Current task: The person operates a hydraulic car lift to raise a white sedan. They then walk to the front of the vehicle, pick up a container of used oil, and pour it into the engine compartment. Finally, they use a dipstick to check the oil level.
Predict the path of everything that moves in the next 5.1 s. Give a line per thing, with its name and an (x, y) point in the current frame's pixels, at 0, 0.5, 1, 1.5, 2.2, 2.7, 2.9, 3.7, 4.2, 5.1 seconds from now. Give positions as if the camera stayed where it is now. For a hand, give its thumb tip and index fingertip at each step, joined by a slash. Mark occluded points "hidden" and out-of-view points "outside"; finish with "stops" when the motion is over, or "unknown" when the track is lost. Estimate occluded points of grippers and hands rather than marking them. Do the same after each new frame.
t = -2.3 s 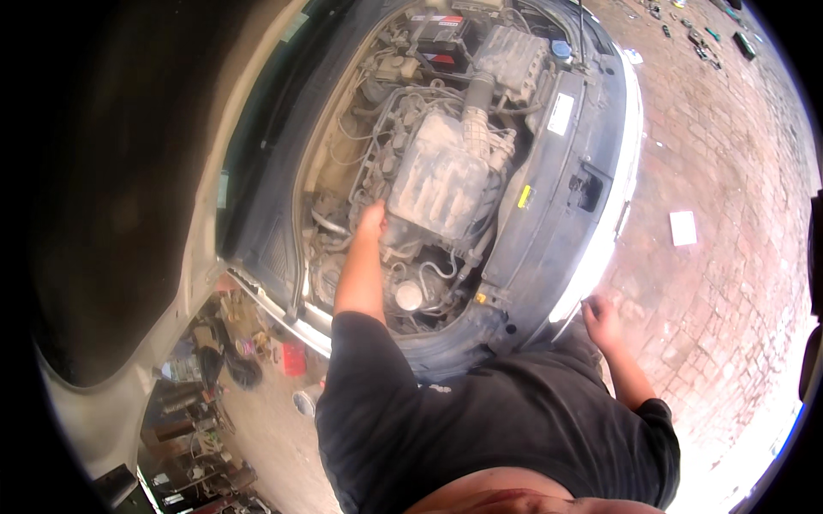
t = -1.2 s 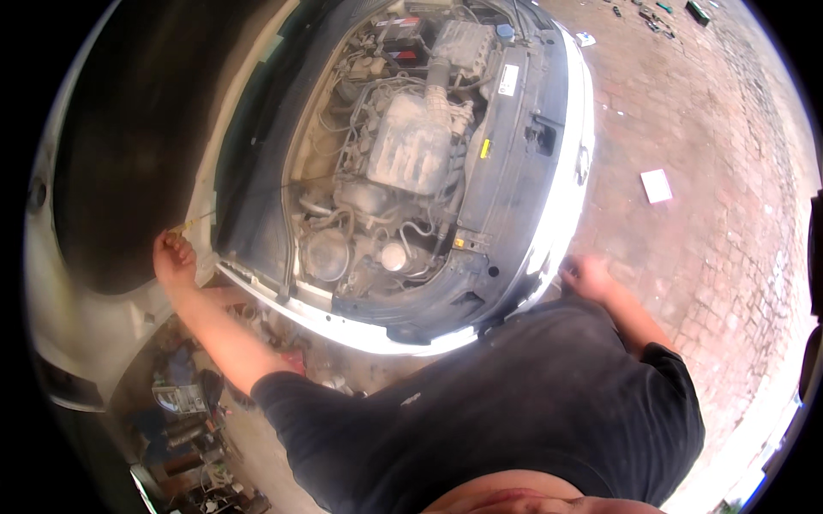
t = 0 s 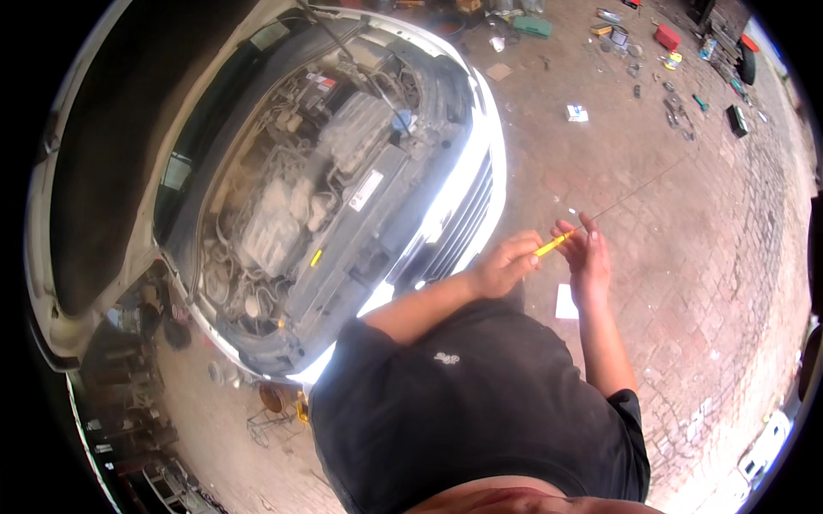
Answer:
oil dipstick with yellow handle: (604, 211) (661, 116) (558, 9) outside (541, 21) (521, 5) outside (500, 17) (563, 141) (470, 313)
crumpled white paper rag: (498, 44) (498, 44) (498, 44) (498, 44) (499, 46) (518, 20) outside (515, 1) (596, 154) (527, 489)
left hand: (535, 260)/(535, 267) (626, 158)/(632, 148) (576, 39)/(574, 40) (538, 2)/(537, 6) (504, 53)/(495, 55) (514, 28)/(514, 29) outside (517, 9)/(519, 9) (590, 172)/(576, 176) (524, 477)/(517, 479)
right hand: (594, 233)/(582, 216) (649, 132)/(643, 126) (567, 29)/(562, 29) (570, 9)/(567, 11) (556, 15)/(554, 18) (537, 5)/(534, 7) outside (533, 6)/(537, 11) (549, 72)/(551, 80) (493, 190)/(490, 197)

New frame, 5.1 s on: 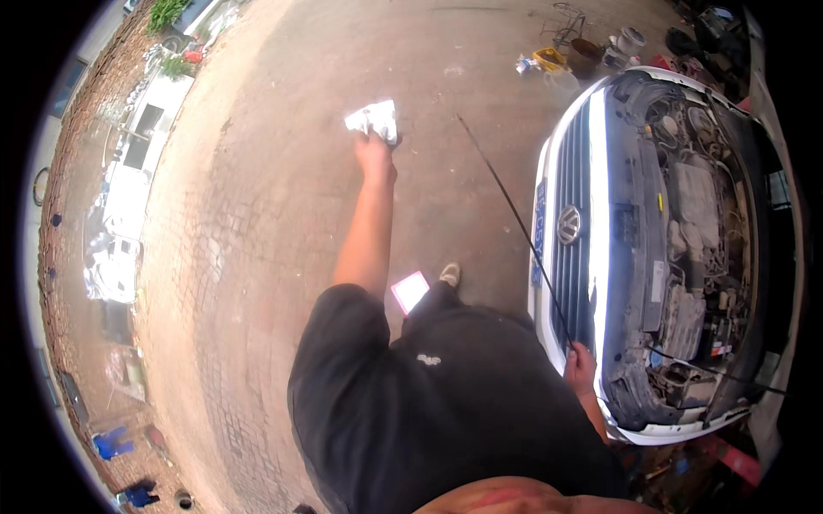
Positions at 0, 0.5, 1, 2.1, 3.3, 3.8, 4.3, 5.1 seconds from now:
oil dipstick with yellow handle: (530, 242) (546, 182) (563, 125) (615, 234) (742, 127) (758, 124) (769, 123) (772, 161)
crumpled white paper rag: (374, 121) (541, 89) (564, 38) (597, 80) hidden (730, 166) (721, 173) (702, 138)
left hand: (379, 130)/(383, 123) (525, 94)/(546, 98) (554, 44)/(565, 52) (598, 73)/(593, 82) (727, 137)/(732, 138) (744, 164)/(742, 170) (733, 179)/(732, 183) (708, 146)/(712, 149)
right hand: (572, 352)/(570, 345) (560, 271)/(553, 268) (569, 213)/(564, 214) (528, 239)/(533, 238) (753, 103)/(753, 127) unknown

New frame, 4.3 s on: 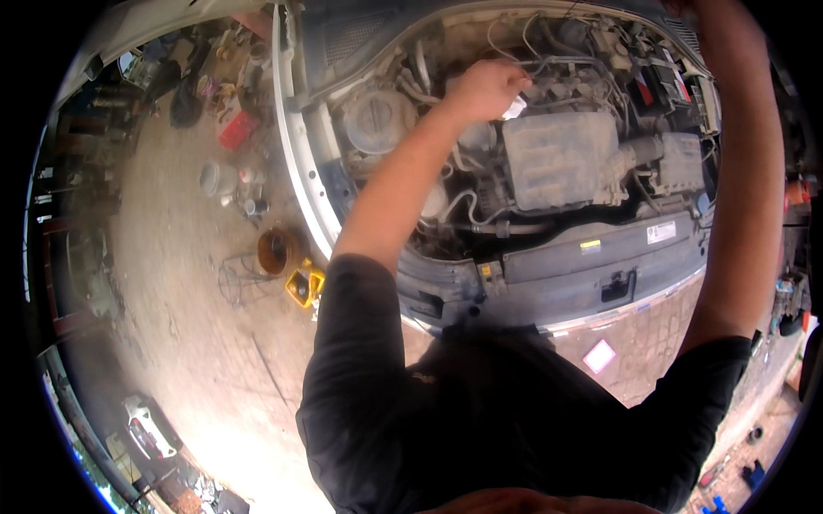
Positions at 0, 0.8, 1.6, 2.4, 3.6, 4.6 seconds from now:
oil dipstick with yellow handle: (566, 23) outside (502, 115) (500, 116) outside (600, 319)
crumpled white paper rag: (514, 108) (462, 155) (382, 286) (390, 282) (547, 134) (556, 393)
left hand: (528, 85)/(523, 80) (455, 126)/(448, 111) (364, 269)/(362, 262) (376, 270)/(373, 265) (518, 91)/(553, 96) (569, 377)/(575, 376)

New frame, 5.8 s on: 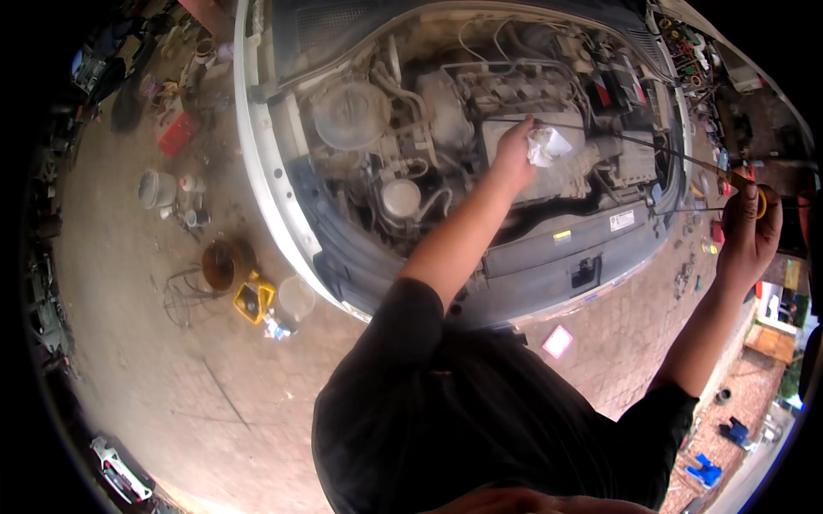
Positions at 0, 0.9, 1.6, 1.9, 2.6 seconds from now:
oil dipstick with yellow handle: (643, 144) (524, 17) (478, 114) (477, 114) (481, 121)
crumpled white paper rag: (548, 145) (536, 189) (475, 280) (476, 276) (472, 308)
left hand: (527, 118)/(535, 122) (516, 152)/(530, 159) (472, 248)/(482, 250) (470, 249)/(480, 251) (478, 316)/(475, 293)
right hand: (748, 188)/(742, 191) outside (482, 116)/(491, 114) (485, 119)/(492, 112) (483, 296)/(458, 297)

